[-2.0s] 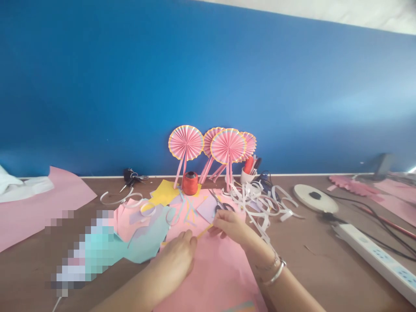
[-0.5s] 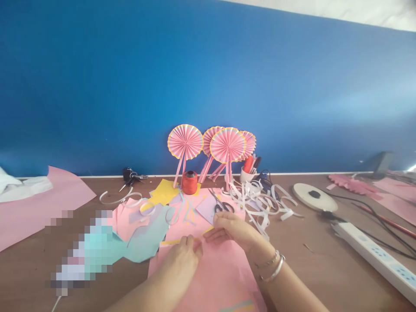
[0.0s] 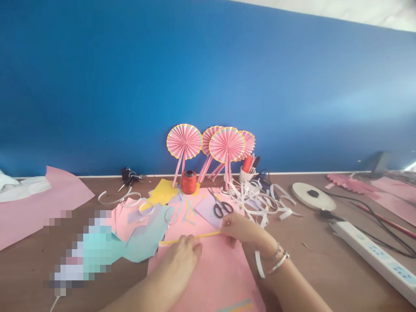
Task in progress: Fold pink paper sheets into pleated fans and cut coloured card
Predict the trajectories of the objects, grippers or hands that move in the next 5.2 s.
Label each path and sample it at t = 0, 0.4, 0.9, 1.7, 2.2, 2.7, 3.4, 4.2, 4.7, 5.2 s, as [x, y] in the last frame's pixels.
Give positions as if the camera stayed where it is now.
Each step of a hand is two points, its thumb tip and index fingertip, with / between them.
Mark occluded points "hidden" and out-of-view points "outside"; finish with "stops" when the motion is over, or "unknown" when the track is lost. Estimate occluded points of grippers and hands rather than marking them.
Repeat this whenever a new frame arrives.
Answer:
pink paper sheet with striped edges: [207, 276] [207, 275] [206, 275] [206, 274] [206, 274] [206, 274] [196, 285] [194, 278] stops
yellow paper strip: [200, 236] [200, 236] [200, 237] [201, 236] [201, 236] [206, 236] [184, 243] [200, 231] [199, 227] [202, 232]
left hand: [188, 270]/[198, 257] [188, 271]/[196, 257] [181, 267]/[193, 254] [183, 261]/[199, 254] [179, 259]/[194, 260] [193, 256]/[204, 254] [200, 264]/[211, 258] [198, 230]/[200, 237] [195, 226]/[196, 234] [197, 228]/[197, 233]
right hand: [226, 233]/[227, 235] [226, 235]/[229, 238] [229, 237]/[229, 240] [239, 216]/[238, 219] [229, 216]/[219, 214] [225, 212]/[223, 216] [218, 227]/[212, 225] [207, 228]/[202, 226] [204, 225]/[204, 231] [203, 233]/[207, 234]

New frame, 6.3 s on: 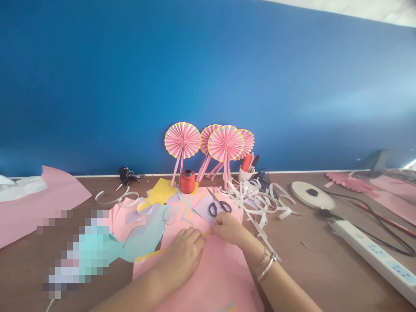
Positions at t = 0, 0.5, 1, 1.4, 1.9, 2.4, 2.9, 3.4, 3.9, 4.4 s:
pink paper sheet with striped edges: [192, 282] [192, 282] [193, 282] [192, 282] [193, 283] [193, 283] [194, 284] [199, 278] [202, 267] [194, 267]
yellow paper strip: [204, 235] [205, 235] [205, 235] [205, 235] [205, 235] [154, 255] [154, 254] [150, 263] [198, 214] [194, 223]
left hand: [200, 246]/[206, 250] [195, 247]/[205, 248] [194, 247]/[205, 247] [194, 248]/[205, 250] [193, 250]/[206, 249] [194, 249]/[201, 255] [195, 249]/[205, 243] [198, 246]/[208, 231] [191, 231]/[198, 215] [188, 237]/[199, 223]
right hand: [217, 231]/[222, 231] [218, 232]/[221, 231] [217, 231]/[222, 229] [217, 231]/[222, 230] [217, 233]/[221, 231] [217, 233]/[220, 232] [221, 230]/[217, 229] [218, 223]/[216, 226] [208, 213]/[208, 219] [212, 206]/[214, 213]

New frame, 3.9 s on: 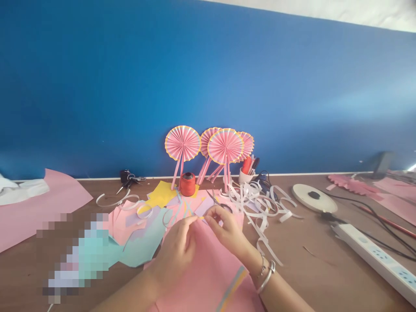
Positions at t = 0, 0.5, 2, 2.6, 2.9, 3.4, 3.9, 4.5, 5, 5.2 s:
pink paper sheet with striped edges: [202, 271] [193, 272] [185, 278] [198, 279] [198, 279] [201, 279] [189, 271] [185, 286] stops
yellow paper strip: [198, 218] [193, 227] [195, 233] [165, 243] [151, 247] [175, 249] stops
light blue paper strip: hidden hidden hidden hidden hidden hidden hidden [179, 207] [181, 213] [182, 219]
left hand: [191, 235]/[198, 219] [187, 241]/[199, 227] [179, 246]/[182, 245] [192, 245]/[207, 245] [192, 243]/[211, 233] [199, 259]/[200, 263] [212, 284]/[212, 277] [166, 209]/[173, 203] [172, 212]/[177, 210] [172, 214]/[172, 226]
right hand: [208, 216]/[207, 223] [212, 209]/[214, 216] [210, 226]/[210, 230] [216, 211]/[215, 213] [209, 202]/[207, 203] [207, 199]/[205, 199] [196, 207]/[194, 207] [193, 214]/[191, 215] [193, 217]/[189, 219] [195, 220]/[192, 222]

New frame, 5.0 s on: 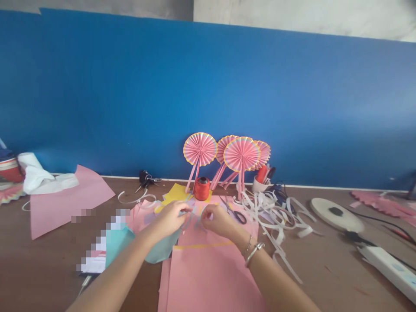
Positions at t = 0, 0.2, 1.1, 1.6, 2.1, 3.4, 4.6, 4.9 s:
pink paper sheet with striped edges: [211, 281] [211, 281] [211, 281] [211, 281] [211, 281] [211, 281] [211, 288] [218, 287]
light blue paper strip: [196, 217] [198, 223] [187, 240] [187, 241] [187, 243] [188, 250] [197, 252] [183, 256]
left hand: [187, 214]/[192, 213] [189, 216]/[188, 229] [174, 240]/[171, 247] [171, 235]/[171, 237] [171, 237]/[170, 245] [169, 249]/[171, 255] [187, 266]/[199, 264] [219, 294]/[221, 274]
right hand: [207, 222]/[203, 224] [210, 225]/[206, 226] [203, 243]/[198, 238] [201, 244]/[197, 238] [202, 243]/[198, 238] [207, 250]/[198, 244] [212, 222]/[204, 223] [204, 221]/[199, 222]

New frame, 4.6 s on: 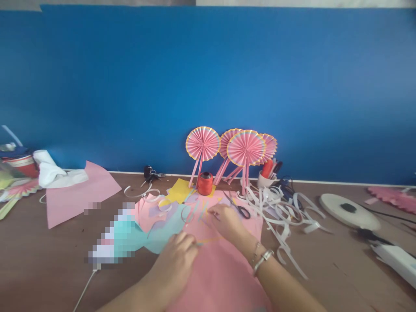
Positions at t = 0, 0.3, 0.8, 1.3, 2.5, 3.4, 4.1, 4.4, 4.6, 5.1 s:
pink paper sheet with striped edges: [211, 279] [220, 278] [220, 280] [219, 283] [216, 283] stops
light blue paper strip: [198, 244] [184, 247] stops
light blue paper strip: hidden [197, 212] [203, 205] hidden [210, 243] [210, 244] [211, 244] stops
left hand: [190, 257]/[202, 256] [221, 285]/[224, 266] [213, 281]/[219, 273] [209, 279]/[212, 277] [201, 279]/[211, 271] [206, 277]/[206, 271] [206, 277]/[207, 258] [207, 277]/[207, 259] [207, 277]/[207, 259] [205, 276]/[206, 269]
right hand: [215, 216]/[207, 217] [207, 215]/[202, 216] [211, 209]/[206, 209] [239, 214]/[233, 211] [221, 240]/[215, 238] [222, 242]/[214, 238] [222, 242]/[213, 239] [231, 244]/[220, 241] stops

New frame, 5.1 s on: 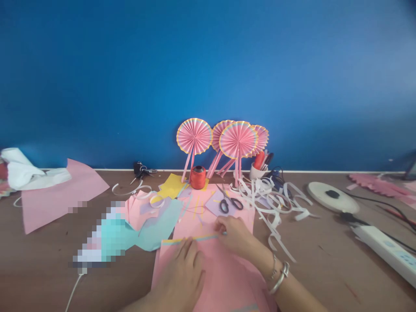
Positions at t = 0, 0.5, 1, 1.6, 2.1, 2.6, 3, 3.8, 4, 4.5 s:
left hand: [200, 268]/[200, 261] [199, 268]/[200, 263] [198, 268]/[201, 263] [192, 252]/[198, 255] [190, 240]/[196, 242] [189, 241]/[196, 241] [189, 240]/[196, 239] [188, 233]/[192, 237] [184, 228]/[189, 233] [192, 237]/[196, 237]
right hand: [226, 236]/[216, 233] [225, 237]/[216, 232] [235, 233]/[224, 228] [212, 242]/[204, 240] [206, 237]/[201, 232] [209, 239]/[199, 235] [210, 238]/[200, 235] [206, 234]/[196, 233] stops

